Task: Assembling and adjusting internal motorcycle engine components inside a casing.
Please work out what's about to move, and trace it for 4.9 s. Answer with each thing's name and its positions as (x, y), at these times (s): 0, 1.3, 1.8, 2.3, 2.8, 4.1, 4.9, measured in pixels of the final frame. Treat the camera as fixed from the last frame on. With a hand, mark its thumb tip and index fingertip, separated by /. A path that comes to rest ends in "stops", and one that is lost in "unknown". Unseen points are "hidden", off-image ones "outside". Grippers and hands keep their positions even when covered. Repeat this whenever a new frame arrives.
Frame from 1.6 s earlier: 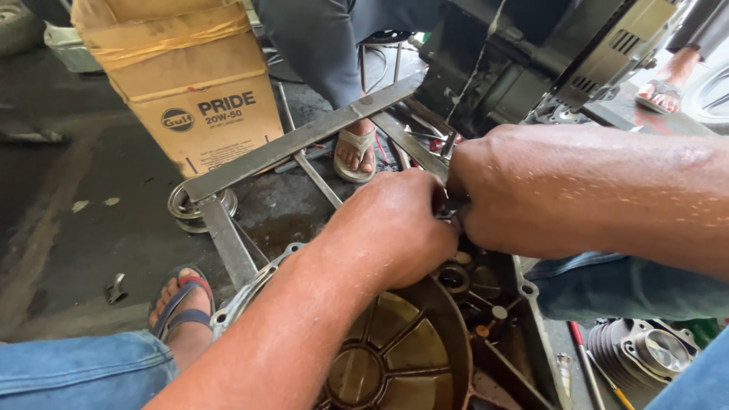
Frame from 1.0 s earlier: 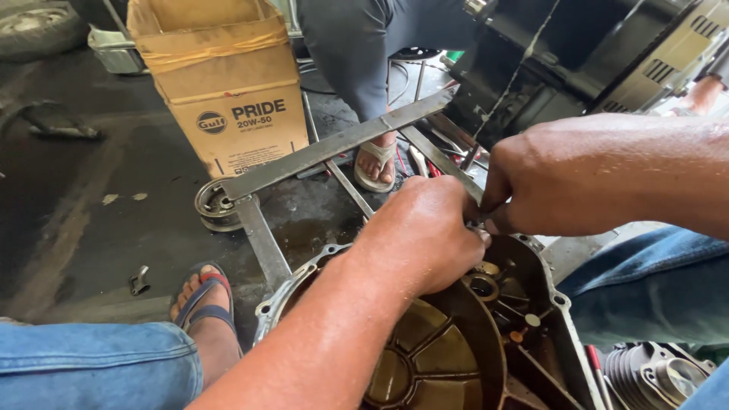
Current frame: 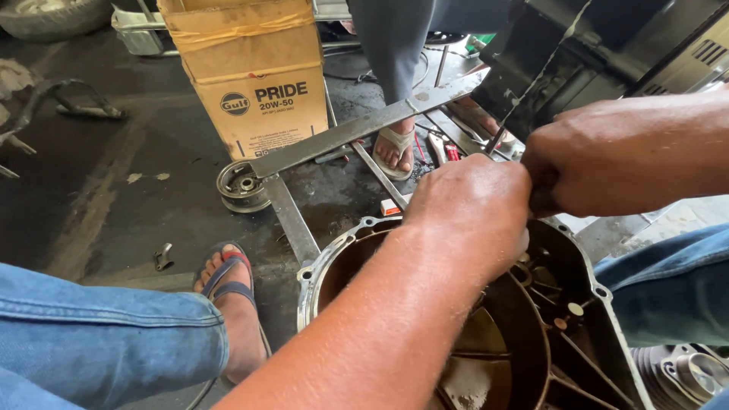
left hand: (513, 220)/(506, 208) (507, 226)/(493, 212) (509, 223)/(489, 220) (508, 223)/(486, 214) (498, 232)/(486, 219) (488, 231)/(481, 228) (481, 235)/(480, 239)
right hand: (543, 203)/(559, 206) (525, 214)/(538, 210) (525, 210)/(530, 207) (522, 211)/(525, 210) (528, 212)/(523, 212) (515, 214)/(514, 216) (522, 208)/(512, 208)

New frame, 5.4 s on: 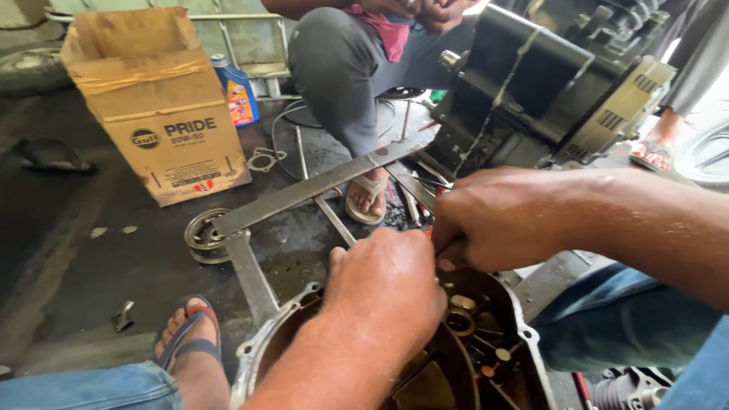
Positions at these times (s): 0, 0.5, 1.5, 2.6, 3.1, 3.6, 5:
flat metal scraper blade: hidden hidden (440, 259) hidden hidden (439, 252) (433, 275)
left hand: (424, 283)/(418, 274) (421, 295)/(402, 284) (432, 286)/(417, 284) (429, 263)/(402, 265) (427, 262)/(404, 268) (404, 261)/(394, 266) (415, 290)/(397, 279)
right hand: (456, 267)/(449, 266) (457, 273)/(454, 269) (447, 269)/(454, 267) (455, 262)/(467, 267) (456, 261)/(464, 266) (452, 263)/(450, 256) (457, 274)/(452, 279)

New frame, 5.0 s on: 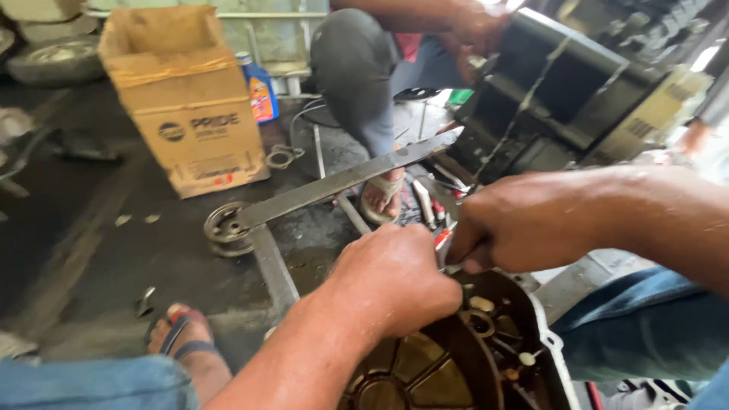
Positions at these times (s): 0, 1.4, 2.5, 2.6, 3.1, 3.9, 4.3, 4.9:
flat metal scraper blade: (453, 269) (452, 270) hidden hidden hidden (459, 263) (455, 261) (469, 257)
left hand: (436, 282)/(416, 272) (454, 277)/(434, 270) (452, 274)/(430, 272) (449, 274)/(429, 272) (458, 276)/(430, 275) (463, 274)/(435, 271) (457, 269)/(432, 269) (475, 275)/(431, 269)
right hand: (479, 268)/(472, 274) (487, 263)/(476, 273) (477, 271)/(461, 271) (472, 273)/(459, 276) (477, 267)/(461, 271) (492, 259)/(480, 268) (478, 258)/(468, 265) (487, 258)/(470, 266)

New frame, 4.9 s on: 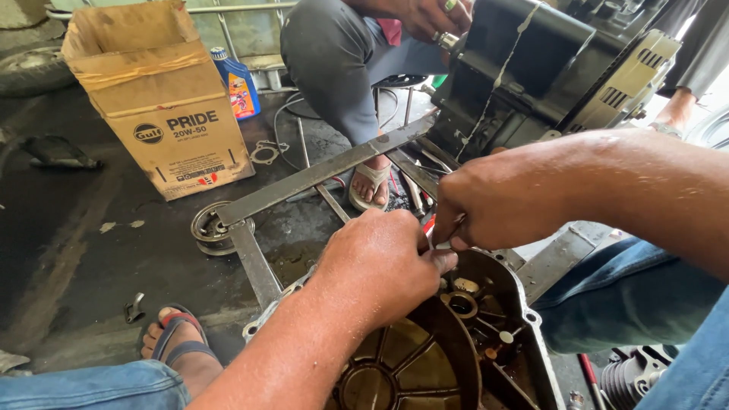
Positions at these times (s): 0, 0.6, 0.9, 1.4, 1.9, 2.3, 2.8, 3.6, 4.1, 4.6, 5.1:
flat metal scraper blade: (444, 247) (438, 255) (434, 253) (455, 240) (474, 229) (515, 228) (474, 252) (459, 242) (450, 236) (460, 247) (450, 246)
left hand: (450, 264)/(409, 261) (442, 265)/(410, 264) (449, 267)/(422, 261) (442, 263)/(416, 264) (446, 259)/(421, 256) (472, 270)/(428, 247) (473, 268)/(434, 253) (472, 259)/(452, 243) (462, 245)/(439, 244) (472, 263)/(427, 251) (460, 259)/(441, 248)
right hand: (461, 246)/(446, 256) (459, 251)/(445, 257) (466, 249)/(466, 255) (473, 256)/(470, 259) (485, 237)/(478, 232) (523, 244)/(505, 229) (503, 249)/(485, 252) (461, 259)/(497, 247) (475, 241)/(457, 242) (491, 241)/(467, 246) (493, 242)/(471, 251)

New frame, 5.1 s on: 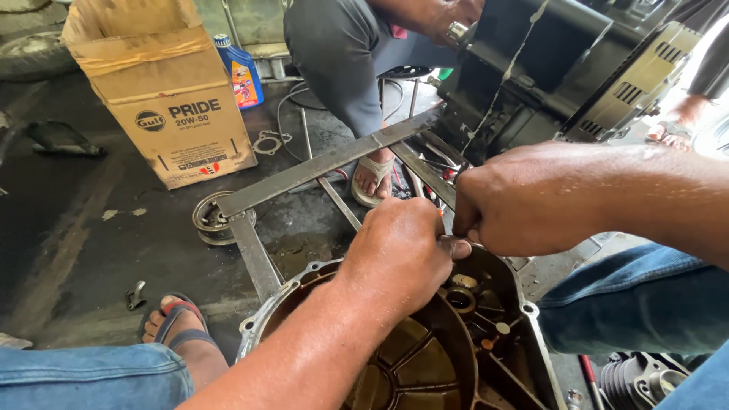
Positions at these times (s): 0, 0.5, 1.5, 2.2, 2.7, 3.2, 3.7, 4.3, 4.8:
flat metal scraper blade: (459, 239) (472, 220) (540, 159) (521, 111) (534, 61) (573, 77) (571, 89) (558, 99) (591, 82)
left hand: (469, 252)/(450, 241) (466, 244)/(437, 240) (431, 223)/(422, 234) (444, 227)/(423, 234) (448, 231)/(427, 241) (443, 233)/(426, 238) (444, 242)/(429, 239) (445, 247)/(426, 247) (449, 245)/(433, 243)
right hand: (503, 236)/(480, 245) (493, 228)/(488, 231) (499, 146)/(502, 171) (486, 94)/(478, 125) (499, 46)/(479, 77) (532, 36)/(504, 77) (529, 48)/(500, 89) (516, 65)/(491, 103) (539, 62)/(516, 96)

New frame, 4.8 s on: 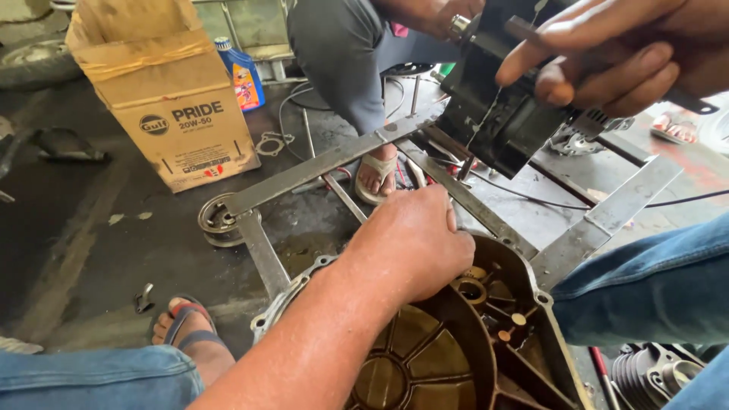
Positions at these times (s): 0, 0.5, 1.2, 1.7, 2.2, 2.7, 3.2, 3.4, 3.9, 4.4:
flat metal scraper blade: (604, 65) (461, 183) hidden hidden hidden hidden (491, 179) (543, 193) (545, 256) (532, 225)
left hand: (458, 236)/(440, 234) (470, 205)/(455, 180) (472, 184)/(507, 81) (483, 188)/(499, 100) (483, 209)/(507, 112) (557, 183)/(573, 41) (454, 169)/(438, 172) (497, 273)/(436, 231) (544, 289)/(468, 258) (504, 262)/(496, 249)
right hand: (549, 45)/(524, 82) (479, 191)/(499, 198) (495, 181)/(492, 183) (471, 195)/(468, 189) (437, 212)/(453, 201) (476, 190)/(460, 195) (515, 196)/(517, 201) (563, 207)/(545, 199) (570, 265)/(557, 258) (551, 253)/(548, 244)

